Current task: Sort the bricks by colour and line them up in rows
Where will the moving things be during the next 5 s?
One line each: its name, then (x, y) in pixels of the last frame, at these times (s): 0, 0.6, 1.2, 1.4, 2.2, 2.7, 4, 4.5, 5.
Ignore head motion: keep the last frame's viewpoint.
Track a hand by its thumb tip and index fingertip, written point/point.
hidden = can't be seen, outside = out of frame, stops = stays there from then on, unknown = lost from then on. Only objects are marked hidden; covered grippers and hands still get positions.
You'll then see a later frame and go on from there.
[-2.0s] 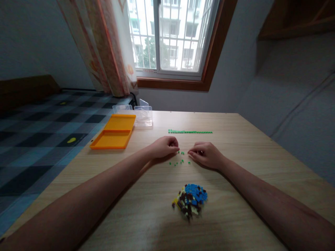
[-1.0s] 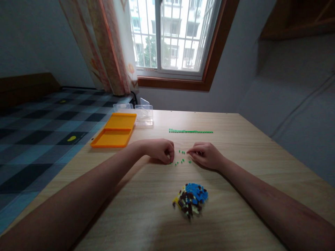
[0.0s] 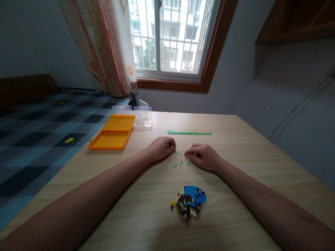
small green brick: (185, 155) (211, 142) (212, 133) (213, 134) (212, 133) hidden (211, 133) stops
small green brick: (181, 154) (181, 154) (181, 154) (181, 154) (181, 154) (181, 154) (215, 135) stops
left hand: (173, 150)/(175, 150) (175, 152)/(171, 151) (174, 152)/(170, 151) (174, 151)/(170, 151) (174, 151)/(170, 151) (174, 152)/(171, 152) (175, 155)/(176, 157) stops
right hand: (189, 156)/(185, 157) (213, 143)/(211, 146) (214, 133)/(212, 134) (215, 133)/(212, 133) (213, 133)/(211, 134) (207, 134)/(203, 134) (218, 136)/(216, 137) (218, 135)/(215, 136) (216, 134)/(213, 135)

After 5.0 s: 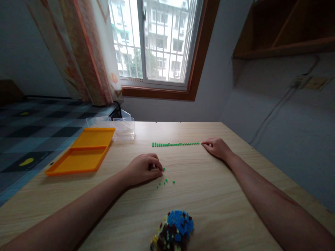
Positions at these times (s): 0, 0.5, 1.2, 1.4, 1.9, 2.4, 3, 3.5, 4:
small green brick: (164, 169) (164, 169) (164, 169) (164, 169) (164, 169) (170, 169) (204, 144) (202, 143) (201, 143)
left hand: (162, 173)/(161, 173) (162, 173)/(161, 173) (161, 173)/(161, 173) (161, 173)/(161, 174) (156, 170)/(163, 172) (154, 170)/(164, 173) stops
right hand: (204, 144)/(201, 145) (202, 143)/(200, 144) (202, 143)/(200, 144) (203, 143)/(200, 144) (176, 165)/(169, 165) (176, 170)/(172, 171) (206, 145)/(204, 148) (204, 142)/(202, 143) (203, 143)/(200, 143)

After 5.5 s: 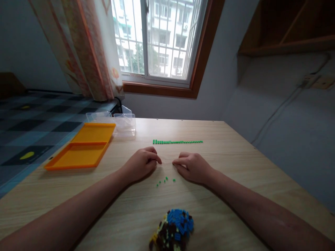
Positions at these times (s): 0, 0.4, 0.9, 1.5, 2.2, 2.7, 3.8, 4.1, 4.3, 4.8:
small green brick: (173, 164) (204, 146) (205, 142) (205, 142) (204, 142) (204, 142) (204, 142) (204, 142) hidden hidden
small green brick: (174, 181) (174, 181) (174, 181) (174, 181) (174, 181) (174, 181) (194, 160) (208, 144) (205, 141) (205, 141)
small green brick: (166, 178) (166, 178) (166, 178) (166, 178) (166, 178) (167, 178) (167, 169) hidden hidden hidden
left hand: (153, 161)/(162, 165) (153, 160)/(162, 165) (154, 160)/(162, 165) (153, 161)/(162, 166) (157, 165)/(164, 167) (165, 177)/(169, 178) (165, 167)/(166, 170) stops
right hand: (177, 166)/(173, 168) (207, 146)/(203, 148) (207, 142)/(204, 143) (206, 142)/(203, 142) (178, 179)/(174, 180) (182, 176)/(174, 178) (196, 161)/(193, 163) (209, 144)/(207, 145) (206, 141)/(204, 140) (207, 141)/(204, 142)

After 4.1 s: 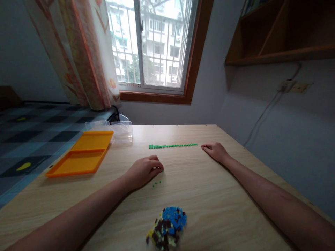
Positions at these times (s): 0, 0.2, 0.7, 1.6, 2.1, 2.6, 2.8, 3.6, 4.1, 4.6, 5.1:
small green brick: hidden hidden hidden hidden (162, 171) (183, 165) (196, 154) (199, 144) (197, 146) stops
left hand: (161, 170)/(162, 173) (160, 169)/(162, 173) (160, 170)/(162, 173) (160, 170)/(162, 173) (156, 165)/(159, 165) (158, 166)/(158, 166) (158, 166)/(158, 167) (160, 167)/(159, 170) (160, 163)/(160, 166) (160, 164)/(158, 167) (160, 166)/(158, 169)
right hand: (203, 147)/(201, 148) (200, 144)/(199, 144) (201, 144)/(199, 145) (201, 143)/(198, 144) (169, 175)/(162, 174) (187, 166)/(185, 170) (198, 155)/(197, 157) (200, 144)/(199, 144) (197, 144)/(195, 144) (164, 182)/(161, 185) (164, 185)/(164, 190)

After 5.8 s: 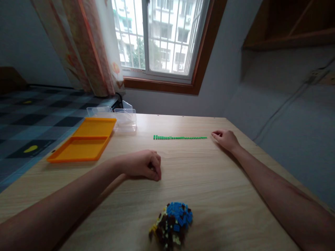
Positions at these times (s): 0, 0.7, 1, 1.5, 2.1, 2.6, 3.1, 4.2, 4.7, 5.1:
small green brick: (160, 176) (160, 176) (160, 176) (160, 176) (160, 178) (157, 179) (178, 174) (211, 135) stops
left hand: (161, 182)/(160, 182) (160, 180)/(158, 181) (160, 173)/(157, 174) (158, 178)/(151, 167) (156, 180)/(152, 168) (156, 178)/(152, 167) (157, 178)/(150, 167) (159, 175)/(149, 165) stops
right hand: (213, 134)/(212, 135) (209, 137)/(207, 137) (211, 132)/(209, 132) (172, 180)/(168, 183) (165, 180)/(162, 183) (164, 182)/(160, 184) (184, 176)/(180, 179) (211, 135)/(210, 136) stops

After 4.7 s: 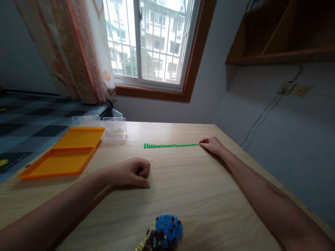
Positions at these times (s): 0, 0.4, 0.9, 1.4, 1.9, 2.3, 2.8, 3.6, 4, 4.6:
small green brick: (149, 187) (149, 187) (149, 187) (149, 187) (149, 187) (149, 191) (152, 184) (153, 185) (154, 185) (191, 140)
left hand: (149, 187)/(139, 176) (149, 187)/(139, 177) (149, 186)/(139, 177) (149, 185)/(139, 176) (146, 178)/(138, 172) (147, 176)/(140, 171) stops
right hand: (200, 144)/(199, 145) (200, 144)/(199, 144) (200, 145)/(199, 145) (201, 143)/(201, 143) (160, 189)/(155, 189) (154, 191)/(153, 194) (156, 184)/(154, 187) (158, 187)/(154, 190) (157, 186)/(154, 189) (191, 142)/(190, 143)

